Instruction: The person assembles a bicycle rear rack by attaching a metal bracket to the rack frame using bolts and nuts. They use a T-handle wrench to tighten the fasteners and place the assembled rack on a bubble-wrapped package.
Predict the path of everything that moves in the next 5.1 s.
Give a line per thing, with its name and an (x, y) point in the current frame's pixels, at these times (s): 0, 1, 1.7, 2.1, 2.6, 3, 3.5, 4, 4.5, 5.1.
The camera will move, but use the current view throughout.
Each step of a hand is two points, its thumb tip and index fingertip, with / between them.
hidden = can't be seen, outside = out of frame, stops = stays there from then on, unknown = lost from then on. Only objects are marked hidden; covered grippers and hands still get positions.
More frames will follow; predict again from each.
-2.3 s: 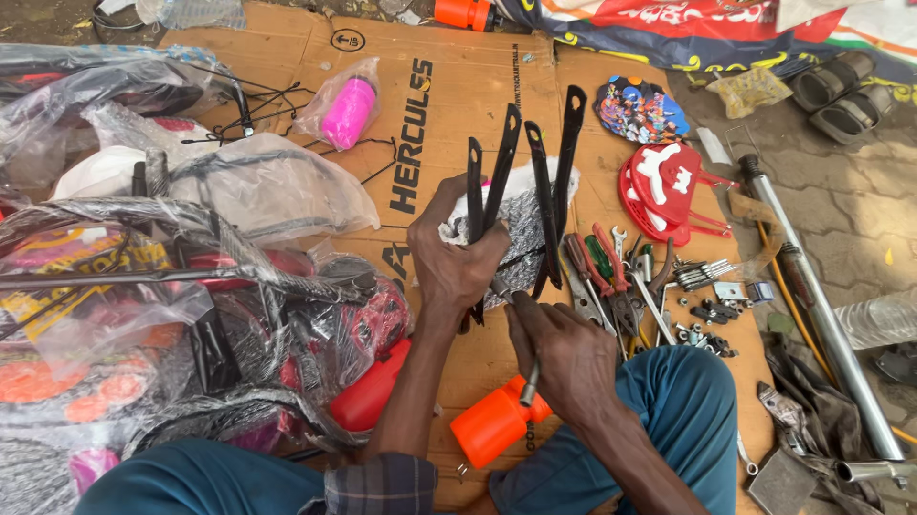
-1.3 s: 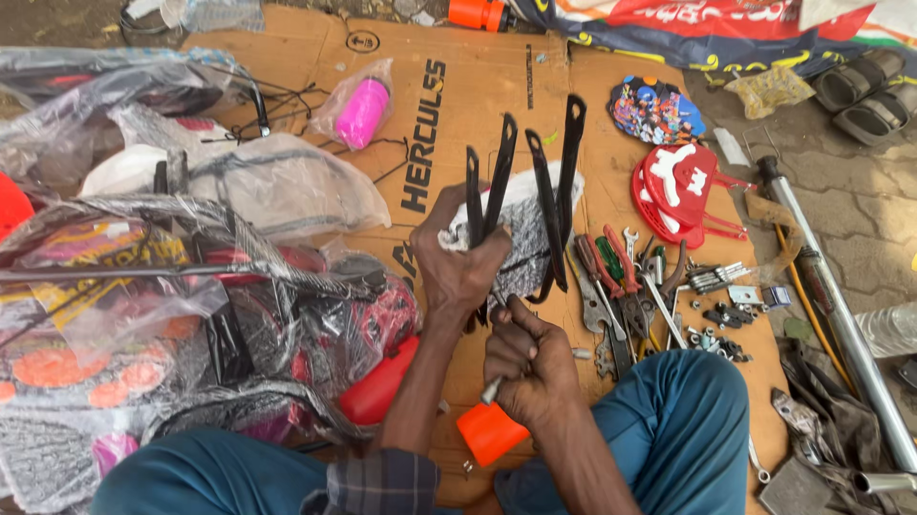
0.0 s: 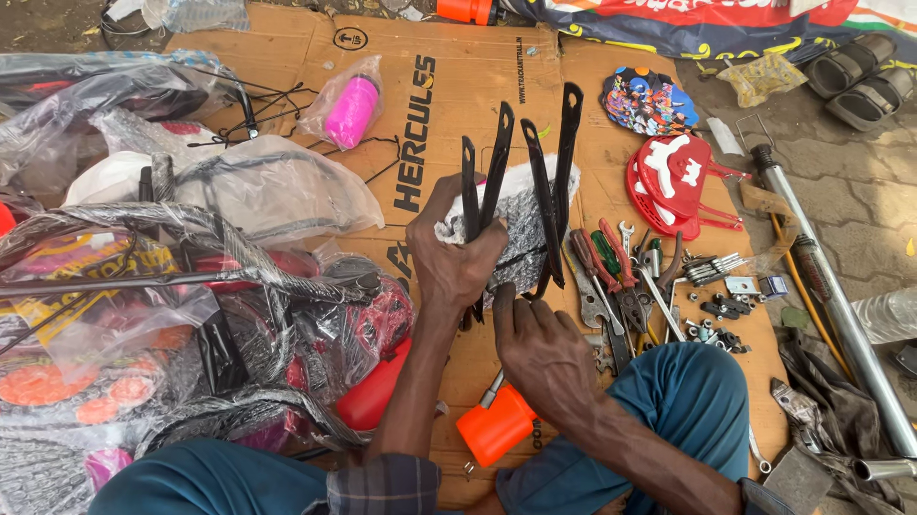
black rack with pink-and-white padded seat: (513, 229) (514, 226) (519, 231) (519, 229) (538, 228) (518, 224) (521, 233) (530, 233) (527, 229) (522, 238)
metal three-way socket wrench: (504, 355) (556, 329) (548, 320) (558, 316) (561, 327) (560, 315) (560, 327) (572, 315) (561, 323) (539, 334)
left hand: (495, 219)/(478, 181) (494, 215)/(483, 181) (499, 225)/(488, 186) (501, 221)/(489, 181) (520, 231)/(513, 187) (498, 217)/(485, 183) (497, 237)/(486, 198) (507, 227)/(500, 185) (504, 224)/(496, 182) (495, 239)/(491, 196)
right hand: (519, 318)/(514, 287) (539, 299)/(548, 322) (555, 273)/(539, 295) (543, 284)/(557, 294) (568, 285)/(543, 304) (546, 290)/(567, 293) (556, 281)/(539, 302) (551, 291)/(569, 318) (550, 296)/(566, 297) (549, 282)/(535, 309)

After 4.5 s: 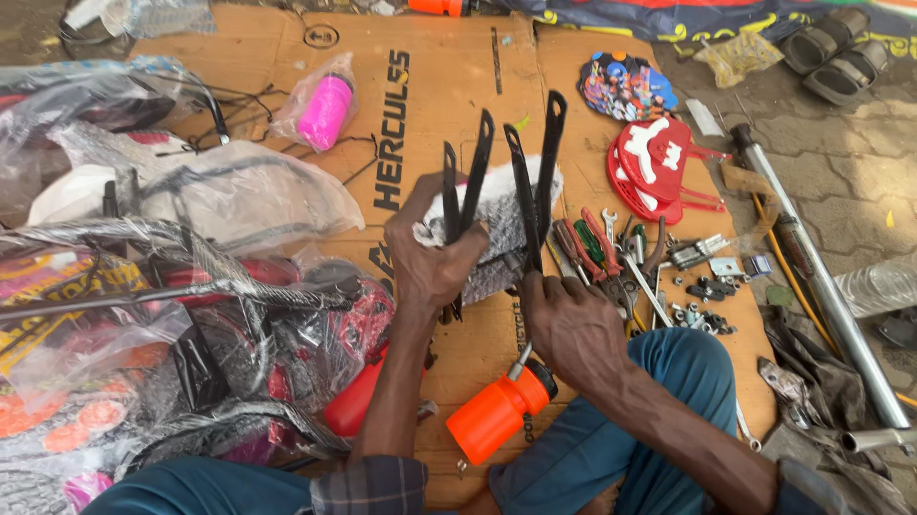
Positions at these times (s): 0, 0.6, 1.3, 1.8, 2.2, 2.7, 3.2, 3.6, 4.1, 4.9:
black rack with pink-and-white padded seat: (496, 229) (491, 238) (493, 232) (492, 242) (514, 255) (552, 261) (848, 108) hidden hidden hidden
metal three-way socket wrench: (534, 322) (513, 334) (533, 324) (541, 335) (538, 376) (557, 355) (576, 333) stops
black tubular rack frame: (236, 190) (236, 190) (236, 190) (236, 190) (236, 190) (236, 190) (236, 190) (236, 190) (236, 190) (379, 121)
translucent plastic bag: (254, 193) (254, 193) (254, 193) (254, 193) (254, 193) (254, 193) (254, 193) (254, 193) (254, 193) (344, 125)
left hand: (472, 225)/(462, 182) (463, 241)/(458, 197) (471, 233)/(462, 188) (468, 253)/(457, 209) (498, 270)/(467, 215) (629, 388)/(640, 376) (454, 367)/(473, 338) (383, 356)/(390, 336) (385, 289)/(373, 263) (346, 257)/(268, 242)
right hand: (524, 295)/(540, 294) (523, 281)/(510, 309) (514, 296)/(539, 303) (521, 296)/(514, 327) (535, 389)/(526, 352) (660, 360)/(650, 371) (844, 220)/(846, 213) (774, 243)/(780, 240) (571, 257)/(571, 232) (507, 105)/(510, 86)

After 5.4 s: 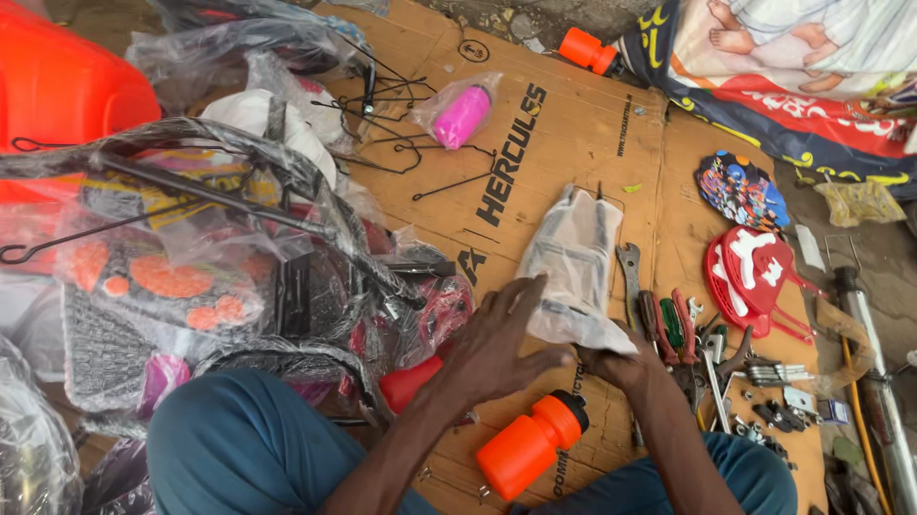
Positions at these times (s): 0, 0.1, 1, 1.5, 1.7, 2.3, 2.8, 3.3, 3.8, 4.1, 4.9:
black tubular rack frame: (573, 272) (570, 252) (651, 356) (625, 359) (605, 342) (644, 306) (628, 307) (639, 303) (643, 303) (637, 304) (625, 293)
translucent plastic bag: (573, 272) (569, 252) (654, 372) (632, 383) (604, 357) (641, 366) (637, 361) (606, 349) (643, 363) (649, 359) (609, 289)
left hand: (556, 357)/(535, 283) (505, 324)/(543, 275) (528, 287)/(505, 293) (531, 294)/(517, 305) (542, 287)/(519, 294) (613, 265)/(609, 275) (588, 250)/(586, 272) (585, 266)/(572, 290) (592, 266)/(583, 274) (618, 284)/(597, 265) (532, 261)/(534, 250)
right hand: (601, 299)/(588, 292) (603, 288)/(580, 282) (737, 430)/(709, 422) (709, 416)/(681, 406) (632, 429)/(624, 399) (634, 322)/(633, 300) (608, 272)/(613, 282) (671, 267)/(676, 274) (610, 279)/(616, 242) (694, 224)/(688, 200) (561, 372)/(607, 321)

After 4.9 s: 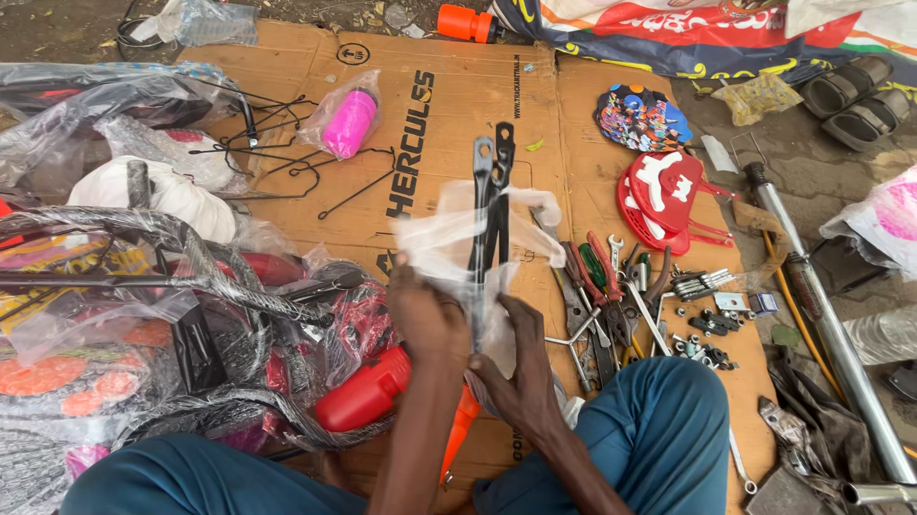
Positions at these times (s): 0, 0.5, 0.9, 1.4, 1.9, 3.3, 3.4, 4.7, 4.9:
black tubular rack frame: (491, 272) (454, 289) (506, 256) (441, 276) (421, 285) (429, 286) (432, 291) (500, 313) (507, 307)
translucent plastic bag: (480, 272) (473, 310) (511, 321) (512, 357) (688, 356) hidden (751, 457) stops
wrapped saddle with orange paw print and metal post: (54, 381) (54, 381) (54, 381) (54, 381) (54, 381) (54, 381) (54, 381) outside outside
left hand: (426, 260)/(425, 248) (432, 255)/(412, 244) (510, 404)/(520, 380) (460, 257)/(453, 264) (385, 268)/(383, 249) (386, 286)/(379, 266) (323, 308)/(328, 274) outside outside
right hand: (477, 360)/(505, 299) (489, 353)/(501, 332) (547, 279)/(553, 269) (489, 353)/(490, 308) (817, 394)/(809, 346) unknown

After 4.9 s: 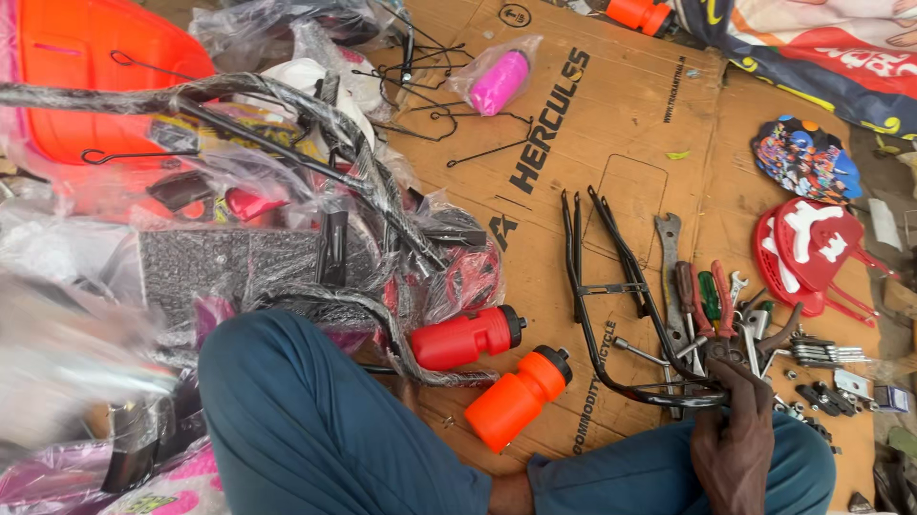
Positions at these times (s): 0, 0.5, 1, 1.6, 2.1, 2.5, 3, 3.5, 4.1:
black tubular rack frame: (623, 303) (621, 304) (628, 307) (629, 308) (650, 384) stops
bubble-wrapped black seat pad: (236, 269) (229, 276) (228, 249) (63, 187) (542, 190) (558, 284) (550, 248) (552, 261) (556, 277)
wrapped saddle with orange paw print and metal post: (64, 372) (119, 447) (119, 447) (119, 447) hidden hidden hidden hidden hidden
left hand: (146, 333)/(96, 321) (181, 288)/(110, 274) (179, 238)/(104, 230) (190, 178)/(131, 141) (634, 37)/outside (591, 100)/(545, 73) (532, 172)/(520, 179) (560, 195)/(527, 186) (564, 213)/(545, 201)
right hand: (717, 412)/(714, 362) (716, 417)/(713, 366) (717, 414)/(716, 369) (736, 424)/(729, 374) (592, 324)/(651, 221) (606, 277)/(622, 241) (609, 240)/(653, 215) (607, 207)/(645, 182) (601, 213)/(606, 211)

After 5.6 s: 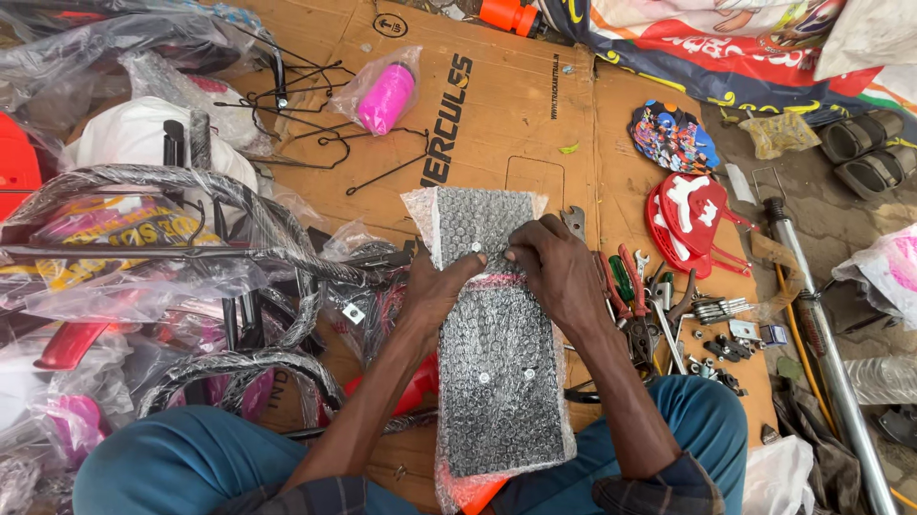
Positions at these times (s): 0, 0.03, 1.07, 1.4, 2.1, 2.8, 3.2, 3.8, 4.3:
left hand: (483, 262)/(427, 245) (483, 261)/(425, 244) (465, 242)/(450, 252) (465, 244)/(456, 257) (489, 267)/(480, 253) (473, 265)/(471, 254) (476, 265)/(475, 250) (475, 269)/(460, 250) (476, 264)/(475, 251)
right hand: (512, 251)/(517, 245) (513, 250)/(514, 241) (488, 248)/(477, 234) (489, 251)/(491, 244) (492, 255)/(502, 247) (495, 260)/(488, 242) (493, 265)/(493, 246) (492, 263)/(494, 251) (494, 251)/(494, 247)

